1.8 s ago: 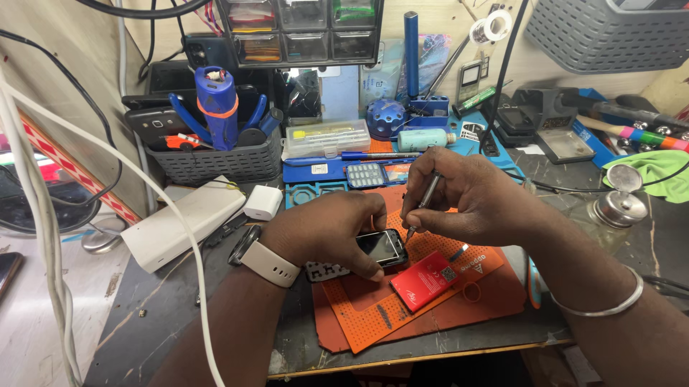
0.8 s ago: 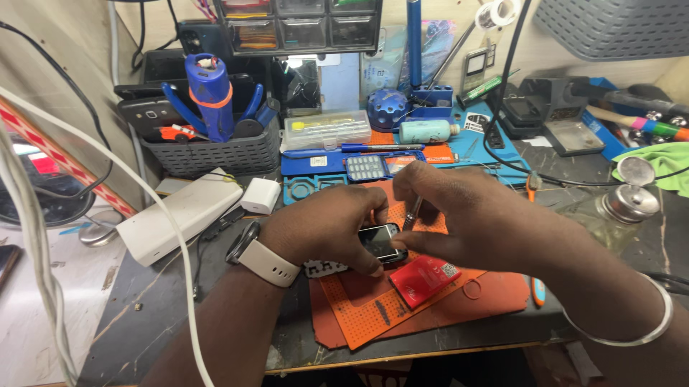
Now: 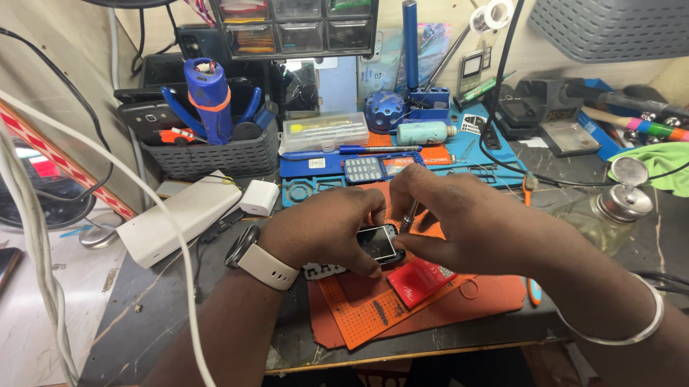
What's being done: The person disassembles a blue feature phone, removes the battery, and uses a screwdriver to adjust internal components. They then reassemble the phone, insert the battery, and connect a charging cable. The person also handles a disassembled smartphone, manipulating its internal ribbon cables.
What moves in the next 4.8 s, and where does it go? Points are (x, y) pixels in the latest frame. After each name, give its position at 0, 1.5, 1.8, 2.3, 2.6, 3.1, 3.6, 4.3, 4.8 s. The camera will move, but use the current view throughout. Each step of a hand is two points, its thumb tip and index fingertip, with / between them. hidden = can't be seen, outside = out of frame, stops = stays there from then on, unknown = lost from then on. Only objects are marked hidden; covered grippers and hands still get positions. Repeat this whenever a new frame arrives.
opened black feature phone: (371, 248) (376, 249) (376, 242) (381, 235) (364, 261) (397, 258) (388, 257) (363, 253) (358, 254)
metal precision screwdriver: (409, 215) (419, 194) (419, 193) (420, 191) (421, 190) (420, 191) (423, 190) (422, 191) (430, 170)
left hand: (374, 280)/(373, 227) (378, 282)/(383, 227) (399, 274)/(385, 236) (412, 258)/(383, 246) (407, 249)/(385, 241) (402, 257)/(384, 246) (394, 241)/(381, 245) (405, 209)/(386, 221) (401, 198)/(387, 210)
right hand: (394, 247)/(399, 211) (409, 215)/(417, 180) (408, 211)/(418, 178) (409, 211)/(418, 178) (410, 212)/(418, 179) (410, 212)/(419, 179) (412, 212)/(421, 176) (412, 212)/(421, 175) (424, 177)/(429, 139)

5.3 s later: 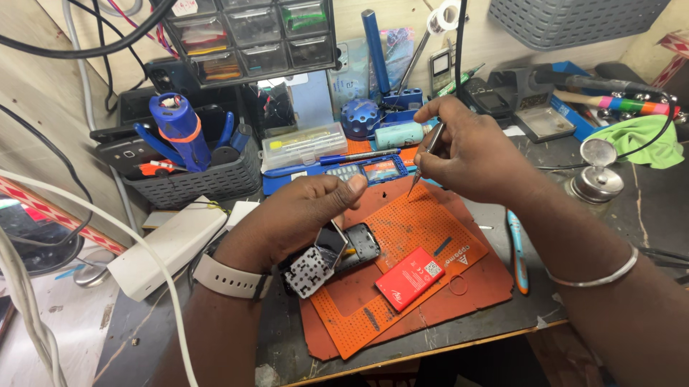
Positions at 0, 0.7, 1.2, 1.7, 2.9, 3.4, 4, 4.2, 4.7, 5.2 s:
opened black feature phone: (332, 259) (295, 244) (291, 251) (291, 252) (290, 252) (289, 258) (291, 260) (292, 257) (294, 258) (288, 262)
metal precision screwdriver: (426, 156) (380, 205) (403, 212) (400, 255) (407, 193) (421, 184) (410, 162) (401, 166) (412, 144) (357, 175)
red phone battery: (409, 278) (409, 278) (409, 278) (405, 285) (463, 250) stops
orange perforated mat: (392, 269) (392, 269) (392, 269) (392, 269) (402, 291) (397, 310) stops
red-brown rubber mat: (463, 296) (463, 296) (463, 296) (463, 296) (378, 218) (389, 227) (383, 232) stops
left hand: (361, 178)/(359, 212) (305, 134)/(317, 170) (305, 134)/(315, 176) (310, 144)/(310, 183) (306, 143)/(315, 200) (315, 147)/(316, 202) (324, 161)/(315, 211) (324, 157)/(318, 205) (325, 158)/(319, 205) (316, 145)/(327, 201)
right hand: (421, 159)/(422, 120) (372, 224)/(358, 184) (394, 222)/(367, 186) (422, 309)/(383, 264) (401, 227)/(429, 203) (416, 202)/(418, 194) (404, 173)/(399, 159) (401, 176)/(399, 167) (404, 132)/(406, 146) (358, 180)/(361, 162)

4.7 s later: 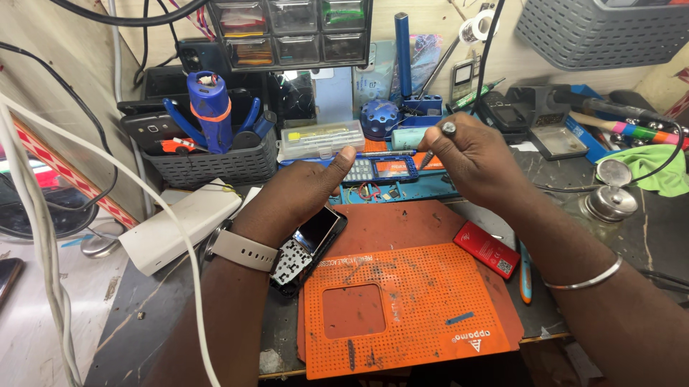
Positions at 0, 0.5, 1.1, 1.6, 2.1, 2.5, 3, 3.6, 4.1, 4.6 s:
metal precision screwdriver: (434, 147) (376, 173) (386, 178) (367, 200) (367, 201) (367, 204) (363, 205) (384, 180) stops
left hand: (349, 153)/(332, 199) (342, 139)/(342, 196) (338, 143)/(325, 197) (334, 139)/(325, 191) (334, 139)/(324, 192) (336, 140)/(323, 191) (342, 144)/(324, 189) (340, 197)/(328, 209) (342, 207)/(346, 205) (342, 208)/(346, 206)
right hand: (429, 135)/(426, 149) (376, 178)/(381, 160) (389, 179)/(395, 160) (369, 205)/(373, 190) (372, 207)/(374, 190) (371, 210)/(371, 192) (367, 211)/(368, 197) (392, 184)/(397, 166) stops

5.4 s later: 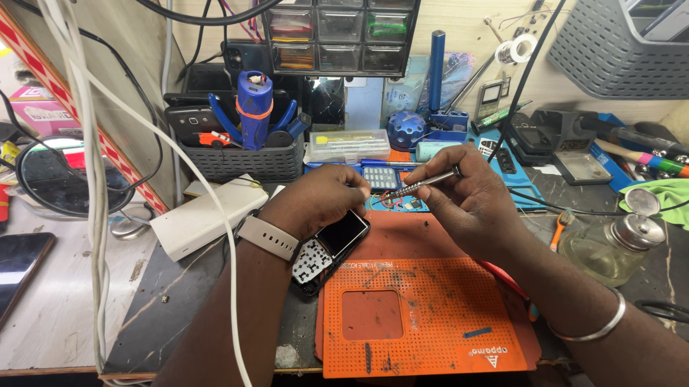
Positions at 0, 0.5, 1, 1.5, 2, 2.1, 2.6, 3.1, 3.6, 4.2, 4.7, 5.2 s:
metal precision screwdriver: (418, 185) (392, 203) (363, 198) (362, 203) (344, 214) (344, 226) (343, 226) (348, 213) (343, 226) (347, 229) (362, 209) (423, 220)
left hand: (369, 195)/(369, 198) (351, 138)/(358, 182) (340, 132)/(348, 165) (344, 130)/(351, 173) (342, 130)/(355, 167) (345, 137)/(356, 176) (339, 134)/(350, 172) (331, 127)/(353, 163) (339, 135)/(343, 173) (340, 133)/(349, 176) (341, 127)/(351, 180) (384, 158)/(356, 195)
right hand: (424, 194)/(431, 170) (396, 206)/(392, 175) (373, 200)/(360, 166) (374, 203)/(357, 171) (358, 209)/(334, 168) (352, 213)/(337, 183) (352, 216)/(334, 193) (350, 214)/(342, 180) (348, 215)/(337, 192) (348, 212)/(341, 191) (363, 201)/(354, 160) (399, 206)/(401, 187)

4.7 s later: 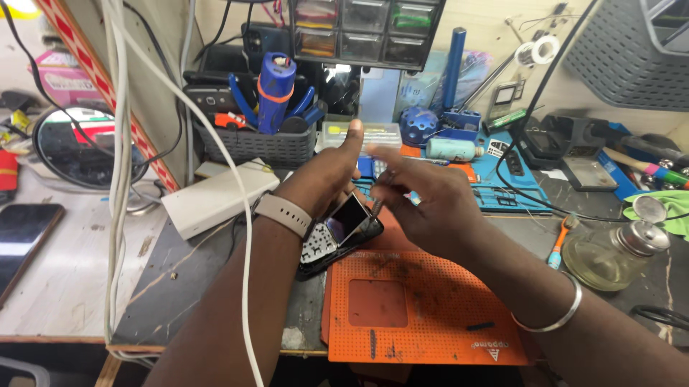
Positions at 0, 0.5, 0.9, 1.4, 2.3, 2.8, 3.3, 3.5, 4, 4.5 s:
opened black feature phone: (336, 234) (340, 234) (342, 237) (364, 172) (388, 142) (390, 140) (397, 128) stops
metal precision screwdriver: (380, 198) (432, 216) hidden hidden (444, 212) stops
left hand: (355, 119)/(360, 174) (399, 151)/(367, 188) (360, 258)/(344, 209) (389, 151)/(351, 151) (374, 145)/(378, 138) (377, 140)/(380, 134) (386, 142)/(394, 130) (389, 143)/(399, 133) (391, 144)/(398, 130) (390, 142)/(393, 131)
right hand: (378, 192)/(372, 150) (408, 201)/(410, 183) (402, 194)/(413, 173) (382, 210)/(372, 194) (418, 150)/(397, 143) (413, 167)/(396, 136) (426, 149)/(411, 124) (432, 152)/(417, 113) (421, 159)/(412, 119) (422, 159)/(413, 120)

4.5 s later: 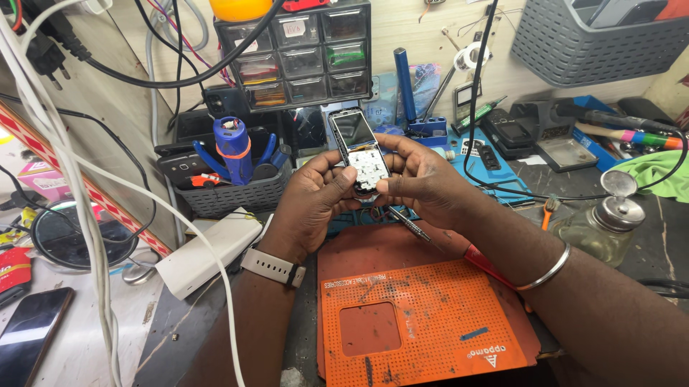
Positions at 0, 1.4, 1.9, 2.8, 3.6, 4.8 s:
right hand: (382, 180)/(372, 141) (392, 168)/(369, 150) (397, 164)/(376, 153) (396, 170)/(374, 136) (394, 175)/(372, 131) (396, 178)/(370, 127)

